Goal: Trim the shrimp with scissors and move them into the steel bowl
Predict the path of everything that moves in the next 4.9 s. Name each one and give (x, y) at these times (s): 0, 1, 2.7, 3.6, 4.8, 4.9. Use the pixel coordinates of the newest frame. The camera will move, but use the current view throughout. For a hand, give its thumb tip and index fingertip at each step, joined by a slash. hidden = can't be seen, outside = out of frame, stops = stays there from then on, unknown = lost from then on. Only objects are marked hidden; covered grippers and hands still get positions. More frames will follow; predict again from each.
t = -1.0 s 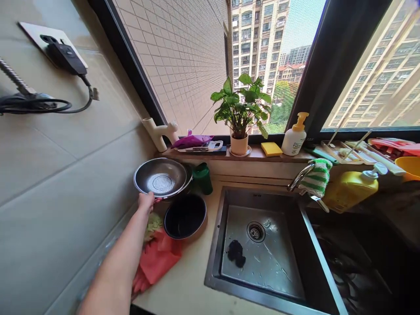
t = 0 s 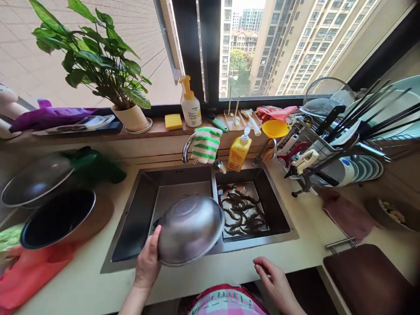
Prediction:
steel mesh strainer bowl: (189, 229) (184, 219) (198, 213) (188, 218) (177, 214) (178, 215)
gray raw shrimp: hidden hidden hidden (196, 226) (196, 208) (197, 209)
left hand: (161, 249)/(162, 230) (183, 240)/(182, 247) (195, 232)/(188, 239) (178, 243)/(169, 240) (174, 235)/(169, 237) (176, 236)/(169, 238)
right hand: (256, 265)/(252, 266) (241, 200)/(238, 201) (249, 205)/(250, 205) (203, 207)/(203, 206) (241, 201)/(240, 199) unknown

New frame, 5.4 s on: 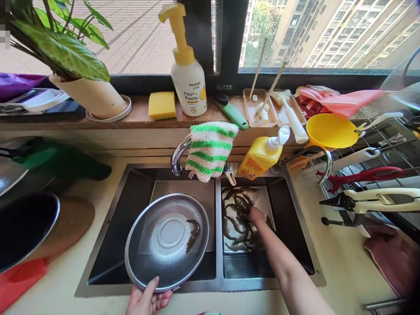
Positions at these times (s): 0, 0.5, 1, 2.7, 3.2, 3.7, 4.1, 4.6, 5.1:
steel mesh strainer bowl: (167, 242) (168, 241) (168, 243) (171, 253) (175, 249) (177, 244) (176, 243) (174, 245) (176, 247)
small bunch of gray raw shrimp: hidden hidden hidden hidden hidden (246, 210) (215, 230) (184, 233) (187, 232)
left hand: (164, 277)/(155, 276) (165, 276)/(155, 277) (163, 281)/(155, 279) (169, 294)/(162, 293) (170, 285)/(163, 286) (170, 280)/(164, 281) (170, 278)/(163, 275) (169, 283)/(164, 286) (172, 284)/(167, 286)
right hand: (249, 215)/(248, 211) (246, 214)/(248, 213) (246, 216)/(248, 214) (249, 206)/(255, 198) (240, 207)/(240, 202) (244, 210)/(246, 210) (209, 238)/(211, 226) (255, 216)/(251, 209) (249, 216)/(246, 214)

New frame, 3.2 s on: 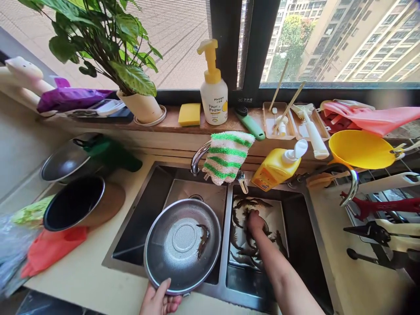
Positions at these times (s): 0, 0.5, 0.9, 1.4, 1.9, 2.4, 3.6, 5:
small bunch of gray raw shrimp: hidden (256, 223) (222, 234) (193, 232) (196, 231) (197, 230) (193, 229) hidden
gray raw shrimp: hidden hidden hidden hidden hidden hidden (261, 257) (189, 243)
left hand: (176, 278)/(169, 277) (176, 273)/(170, 272) (176, 271)/(171, 267) (175, 276)/(170, 277) (177, 277)/(173, 278) (179, 273)/(173, 275) (177, 274)/(171, 276) (173, 271)/(168, 275)
right hand: (250, 219)/(251, 214) (254, 222)/(256, 222) (216, 241)/(219, 230) (266, 231)/(262, 222) (259, 229)/(257, 227) (260, 246)/(259, 243) (273, 251)/(273, 244) (247, 225)/(252, 230)

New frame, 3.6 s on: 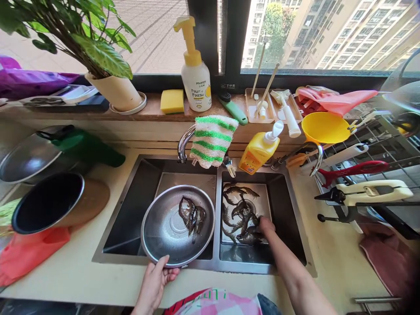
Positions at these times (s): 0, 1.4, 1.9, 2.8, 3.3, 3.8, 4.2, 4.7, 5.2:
steel mesh strainer bowl: (178, 225) (176, 225) (179, 222) (180, 221) (183, 220) (182, 222) (182, 221) (184, 218) (184, 218)
gray raw shrimp: (251, 234) (183, 227) (186, 225) (181, 226) (185, 224) (184, 224) (184, 224) (185, 222) (185, 221)
gray raw shrimp: hidden hidden hidden hidden (230, 204) (228, 197) (227, 201) (218, 208) (204, 219)
left hand: (174, 255)/(169, 257) (170, 252)/(165, 256) (173, 248)/(168, 249) (173, 247)/(168, 249) (176, 245)/(171, 246) (178, 246)/(170, 247) (175, 243)/(170, 246) (176, 241)/(171, 243) (177, 240)/(171, 241)
right hand: (262, 226)/(261, 222) (238, 208)/(242, 212) (248, 211)/(243, 215) (231, 217)/(234, 214) (232, 207)/(235, 207) (230, 203)/(232, 198) (231, 204)/(230, 201) unknown

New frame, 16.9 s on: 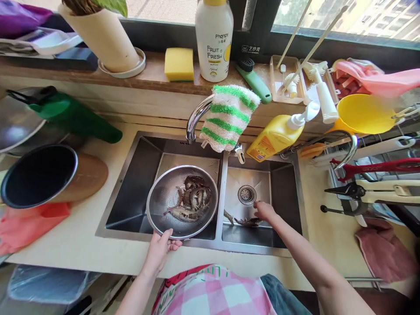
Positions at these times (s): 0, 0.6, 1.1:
right hand: (253, 212)/(252, 207) (258, 220)/(258, 220) (234, 214)/(232, 208)

